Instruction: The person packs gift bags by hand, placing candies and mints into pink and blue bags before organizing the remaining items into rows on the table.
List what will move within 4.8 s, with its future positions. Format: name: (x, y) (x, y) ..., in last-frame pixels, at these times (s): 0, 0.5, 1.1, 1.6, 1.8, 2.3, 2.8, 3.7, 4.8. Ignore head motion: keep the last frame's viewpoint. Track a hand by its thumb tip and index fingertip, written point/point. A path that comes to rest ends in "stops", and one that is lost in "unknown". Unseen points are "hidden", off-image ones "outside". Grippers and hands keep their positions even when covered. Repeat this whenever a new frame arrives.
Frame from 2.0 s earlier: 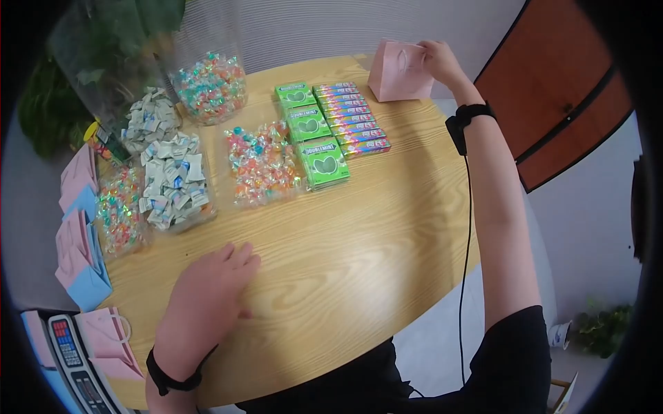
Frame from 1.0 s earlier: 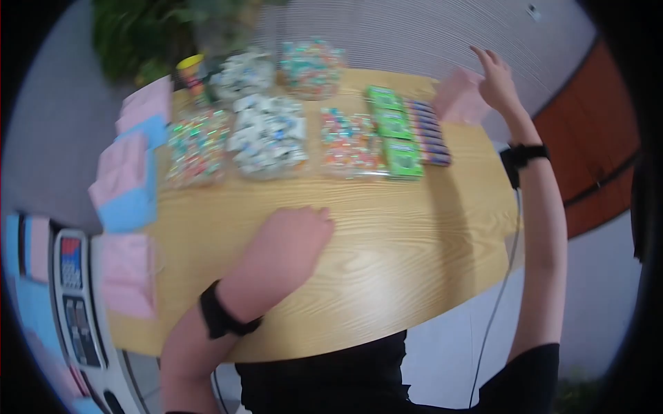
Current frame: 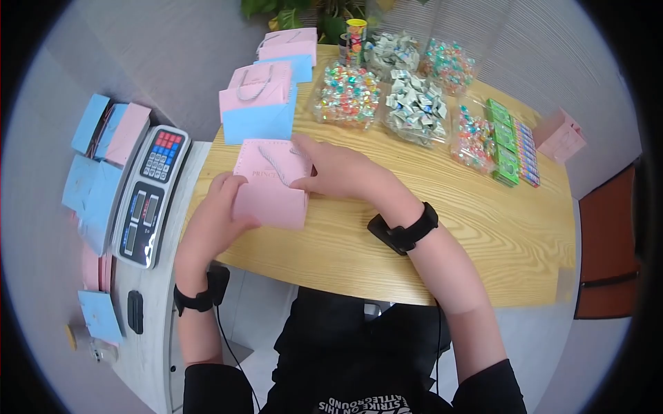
pink Princess gift bag with rope handles: (271, 183) (388, 183) (456, 73) (410, 69) (416, 72) (442, 90) (458, 107) (321, 175) (366, 166)
left hand: (253, 225)/(243, 184) (336, 209)/(334, 182) (411, 24)/(386, 14) (350, 5)/(363, 11) (354, 4)/(369, 11) (390, 15)/(401, 16) (420, 25)/(425, 23) (319, 117)/(334, 121) (334, 129)/(348, 140)
right hand: (297, 183)/(301, 148) (420, 173)/(430, 166) (513, 78)/(503, 81) (461, 80)/(458, 89) (476, 86)/(467, 97) (484, 87)/(473, 64) (474, 151)/(470, 131) (477, 124)/(481, 102) (460, 142)/(456, 119)

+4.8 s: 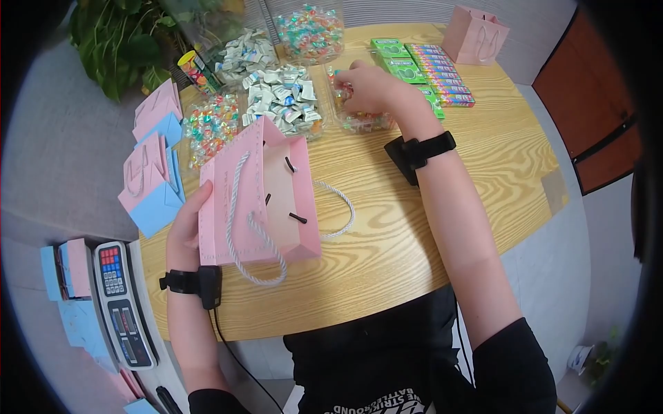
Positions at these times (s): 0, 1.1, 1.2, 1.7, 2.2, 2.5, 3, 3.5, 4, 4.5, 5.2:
pink Princess gift bag with rope handles: (259, 197) (257, 182) (255, 181) (247, 200) (245, 194) (247, 185) (251, 182) stops
handful of colorful wrapped candies: hidden (353, 56) (333, 55) (252, 155) (240, 178) (239, 178) (247, 178) hidden hidden hidden hidden
left hand: (205, 184)/(230, 181) (204, 169)/(227, 167) (204, 167)/(228, 163) (197, 166)/(222, 160) (197, 165)/(225, 159) (196, 167)/(223, 164) (200, 165)/(230, 158) stops
right hand: (353, 108)/(339, 85) (345, 72)/(342, 65) (325, 72)/(321, 64) (253, 167)/(239, 151) (245, 155)/(233, 154) (263, 122)/(254, 117) (384, 128)/(383, 115) (362, 117)/(371, 118) (360, 125)/(346, 77) (361, 128)/(340, 80) (348, 121)/(340, 89)

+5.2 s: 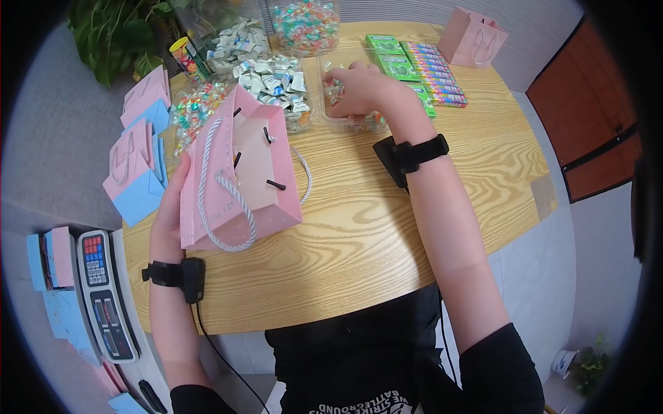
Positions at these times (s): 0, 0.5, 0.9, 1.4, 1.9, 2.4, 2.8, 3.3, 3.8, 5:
pink Princess gift bag with rope handles: (239, 174) (239, 173) (239, 174) (238, 172) (233, 170) (224, 193) (230, 189) (242, 174) stops
handful of colorful wrapped candies: (336, 90) (337, 86) (338, 81) (354, 67) (289, 58) (224, 157) hidden hidden hidden hidden
right hand: (337, 114)/(331, 82) (336, 105)/(331, 88) (344, 99)/(339, 85) (349, 80)/(348, 75) (277, 78)/(279, 69) (228, 176)/(223, 159) (250, 192)/(252, 186) (367, 70)/(368, 53) (369, 119)/(370, 113) (343, 106)/(332, 79)

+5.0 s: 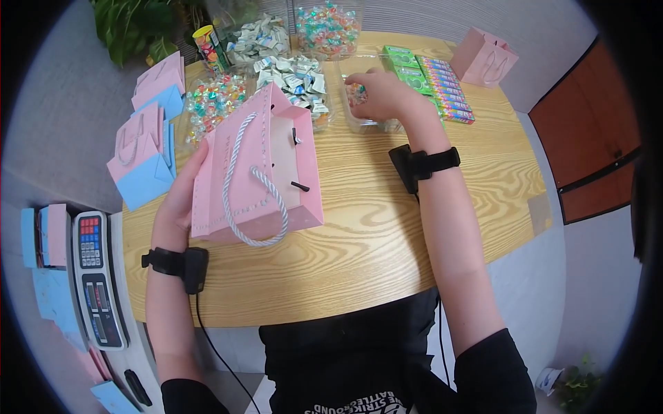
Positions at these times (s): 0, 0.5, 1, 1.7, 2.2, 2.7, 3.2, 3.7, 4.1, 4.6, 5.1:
pink Princess gift bag with rope handles: (259, 169) (249, 174) (151, 189) (171, 195) (167, 190) (169, 185) (164, 194) (163, 198) (162, 186) (169, 190) (171, 189)
handful of colorful wrapped candies: hidden hidden hidden hidden (195, 86) (194, 65) (161, 149) (156, 170) (171, 172) hidden hidden
left hand: (203, 142)/(235, 142) (195, 141)/(222, 139) (114, 177)/(140, 163) (133, 181)/(153, 173) (133, 179)/(154, 172) (130, 174)/(155, 164) (132, 174)/(155, 163) (135, 174)/(153, 165) (127, 180)/(145, 169) (131, 180)/(151, 171) (135, 179)/(156, 171)
right hand: (358, 112)/(350, 85) (358, 91)/(350, 62) (210, 111)/(201, 89) (197, 116)/(200, 100) (191, 90)/(197, 79) (185, 80)/(197, 68) (166, 156)/(168, 146) (171, 179)/(149, 159) (178, 85)/(183, 72) (198, 132)/(201, 110) (206, 125)/(201, 111)

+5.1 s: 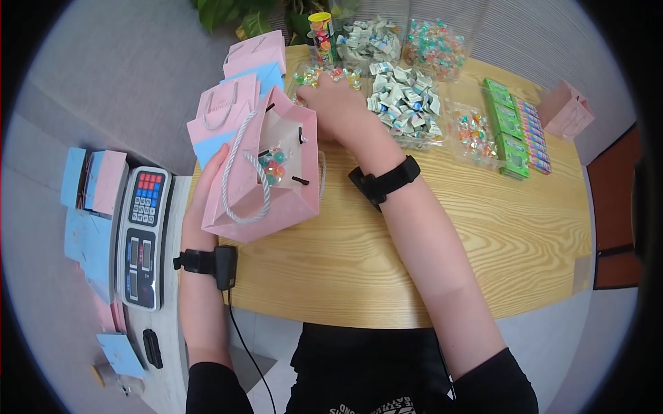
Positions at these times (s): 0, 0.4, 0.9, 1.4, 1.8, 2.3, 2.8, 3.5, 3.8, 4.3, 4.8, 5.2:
pink Princess gift bag with rope handles: (262, 169) (262, 169) (262, 170) (260, 163) (246, 174) (247, 175) (247, 169) (258, 161) (212, 152) (223, 154) (258, 172) (259, 168)
handful of colorful wrapped candies: hidden hidden (308, 92) (315, 46) (240, 153) hidden hidden hidden hidden hidden hidden hidden
left hand: (225, 148)/(248, 146) (225, 147)/(248, 145) (224, 147)/(246, 145) (222, 146)/(246, 141) (266, 169)/(239, 130) (252, 146)/(254, 146) (217, 149)/(246, 148) (218, 146)/(242, 139) (237, 158)/(237, 154) (224, 156)/(231, 143) (215, 149)/(236, 146) (222, 148)/(241, 147)
right hand: (312, 112)/(307, 97) (308, 109)/(306, 97) (313, 96)/(311, 90) (300, 58)/(302, 52) (263, 153)/(253, 146) (240, 155)/(242, 144) (245, 118)/(251, 123) (305, 59)/(315, 51) (325, 136)/(330, 129) (307, 142)/(308, 137) (313, 118)/(312, 98) (307, 119)/(311, 107)

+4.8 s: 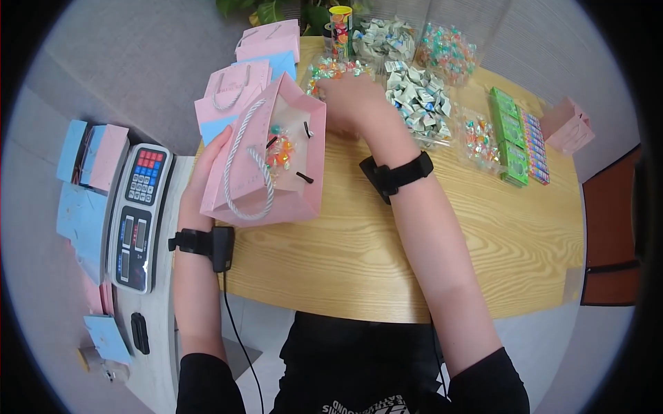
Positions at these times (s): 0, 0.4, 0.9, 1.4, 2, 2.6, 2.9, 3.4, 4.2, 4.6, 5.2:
pink Princess gift bag with rope handles: (266, 155) (268, 152) (265, 147) (276, 144) (282, 145) (270, 148) (268, 139) (281, 148) (279, 144) stops
handful of colorful wrapped candies: hidden hidden (322, 85) (337, 47) hidden hidden hidden hidden hidden hidden hidden
handful of colorful wrapped candies: hidden hidden hidden hidden hidden hidden hidden hidden hidden (321, 72) (323, 56)
left hand: (226, 129)/(246, 127) (232, 128)/(251, 129) (227, 126)/(246, 126) (233, 122)/(259, 118) (241, 121)/(267, 115) (229, 121)/(260, 113) (221, 124)/(250, 117) (235, 124)/(258, 122) (233, 123)/(258, 123) (232, 123)/(256, 121) (233, 121)/(261, 117)
right hand: (326, 107)/(326, 88) (319, 108)/(323, 97) (330, 104)/(325, 88) (325, 65)/(332, 43) (275, 107)/(268, 96) (290, 126)/(279, 121) (322, 63)/(322, 35) (324, 116)/(317, 84) (323, 109)/(322, 97) (323, 79)/(318, 66) (321, 66)/(313, 54)

